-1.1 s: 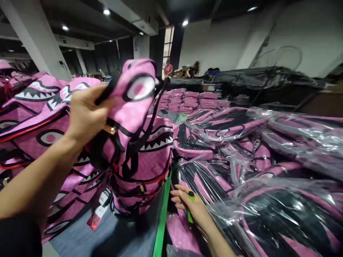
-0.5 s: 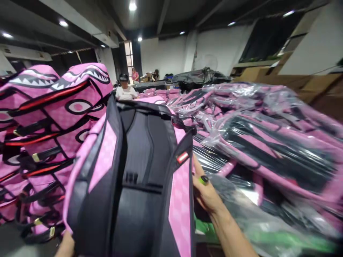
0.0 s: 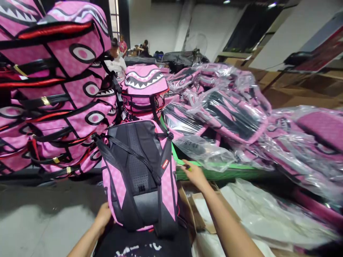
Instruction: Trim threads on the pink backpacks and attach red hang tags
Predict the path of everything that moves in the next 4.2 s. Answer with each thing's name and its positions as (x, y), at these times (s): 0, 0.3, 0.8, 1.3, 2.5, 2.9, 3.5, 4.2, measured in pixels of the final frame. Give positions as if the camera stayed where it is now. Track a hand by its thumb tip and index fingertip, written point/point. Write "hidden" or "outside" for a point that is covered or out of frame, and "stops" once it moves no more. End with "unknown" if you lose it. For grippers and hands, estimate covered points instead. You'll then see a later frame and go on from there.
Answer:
pink shark backpack with black back panel: (139, 175) (139, 171) (139, 171) (139, 174) (155, 151) (155, 154) (144, 165) (141, 161)
green pen-shaped thread trimmer: (187, 167) (155, 169) (165, 162) (168, 169) (170, 163) (170, 170) (174, 161) (180, 155)
left hand: (113, 198)/(116, 202) (144, 184)/(148, 175) (163, 151)/(161, 147) (157, 141)/(152, 138) unknown
right hand: (181, 162)/(182, 159) (148, 164)/(148, 153) (166, 168)/(162, 155) (168, 169)/(165, 159) (165, 165)/(164, 161) (163, 170)/(163, 165) (170, 161)/(171, 157) (172, 150)/(172, 153)

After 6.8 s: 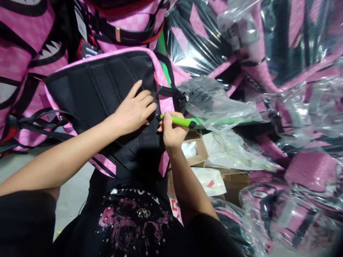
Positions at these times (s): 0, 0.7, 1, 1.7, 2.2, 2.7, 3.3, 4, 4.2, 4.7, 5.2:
pink shark backpack with black back panel: (115, 111) (114, 120) (115, 123) (113, 125) (114, 125) (112, 124) (122, 125) (138, 145) (135, 149) stops
green pen-shaped thread trimmer: (178, 121) (172, 116) (173, 116) (169, 110) (170, 102) (165, 97) (169, 110) (165, 147) (158, 151) (153, 159) (150, 135)
left hand: (148, 120)/(153, 107) (148, 114)/(150, 114) (147, 116)/(149, 114) (147, 117)/(148, 116) (146, 116)/(148, 117) (146, 115)/(148, 116) (144, 111)/(139, 99) (123, 142)/(111, 137) (102, 145)/(96, 140) (130, 130)/(145, 97) (127, 122)/(136, 92)
right hand: (166, 113)/(165, 115) (161, 110)/(160, 115) (160, 110)/(158, 115) (157, 108)/(158, 121) (153, 104)/(163, 118) (151, 104)/(163, 114) (156, 109)/(155, 102) (148, 140)/(144, 131) (146, 140)/(141, 132) (141, 153)/(137, 143) (139, 134)/(140, 130)

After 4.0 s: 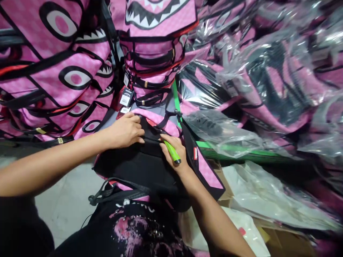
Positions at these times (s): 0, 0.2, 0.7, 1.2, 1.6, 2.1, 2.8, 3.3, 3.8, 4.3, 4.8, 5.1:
pink shark backpack with black back panel: (150, 161) (147, 161) (147, 158) (147, 157) (143, 158) (139, 155) (139, 155) (138, 154) (136, 154) (136, 153) (136, 153) (139, 153)
green pen-shaped thread trimmer: (172, 152) (167, 154) (162, 160) (162, 145) (153, 142) (146, 141) (148, 141) (147, 141) (145, 141) (144, 139) (140, 139) (146, 140)
left hand: (142, 144)/(135, 140) (130, 141)/(127, 138) (147, 140)/(160, 119) (145, 135)/(154, 116) (139, 133)/(148, 114) (137, 132)/(144, 113) (136, 133)/(144, 113) (136, 132)/(144, 113) stops
right hand: (160, 146)/(158, 139) (158, 145)/(155, 139) (154, 155)/(152, 146) (153, 143)/(154, 141) (147, 142)/(144, 140) (143, 142)/(139, 139) (142, 141)/(139, 139) (140, 139)/(138, 138) (139, 138)/(138, 138) (140, 138)/(139, 138) (138, 138)/(136, 137) (141, 138)/(139, 138)

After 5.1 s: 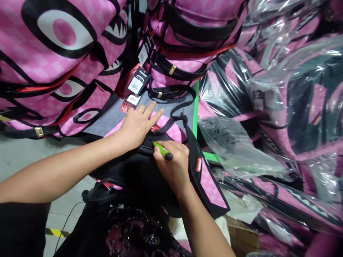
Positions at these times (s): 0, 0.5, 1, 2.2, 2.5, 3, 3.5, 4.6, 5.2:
pink shark backpack with black back panel: (150, 166) (148, 168) (151, 182) (149, 184) (150, 183) (140, 176) (141, 173) (141, 170) (139, 170)
green pen-shaped thread trimmer: (162, 151) (160, 151) (147, 164) (140, 164) (142, 169) (120, 160) (119, 160) (123, 159) (122, 159)
left hand: (147, 131)/(163, 111) (146, 130)/(162, 111) (123, 150)/(144, 113) (105, 150)/(112, 115) (105, 151)/(116, 115) (102, 147)/(116, 114) (104, 145)/(116, 113) stops
right hand: (156, 147)/(152, 144) (151, 147)/(148, 144) (141, 160)/(138, 156) (132, 164)/(129, 160) (133, 168)/(133, 164) (115, 160)/(110, 154) stops

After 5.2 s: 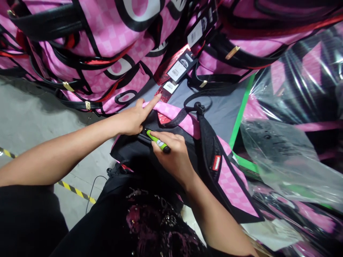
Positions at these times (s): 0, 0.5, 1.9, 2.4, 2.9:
pink shark backpack with black back panel: (174, 156) (174, 155) (169, 156) (189, 164) (171, 162)
left hand: (140, 126)/(160, 93) (139, 125)/(160, 94) (147, 120)/(159, 95) (149, 126)/(164, 96) (156, 123)/(167, 94)
right hand: (153, 140)/(147, 133) (153, 140)/(148, 133) (330, 188)/(323, 186) unknown

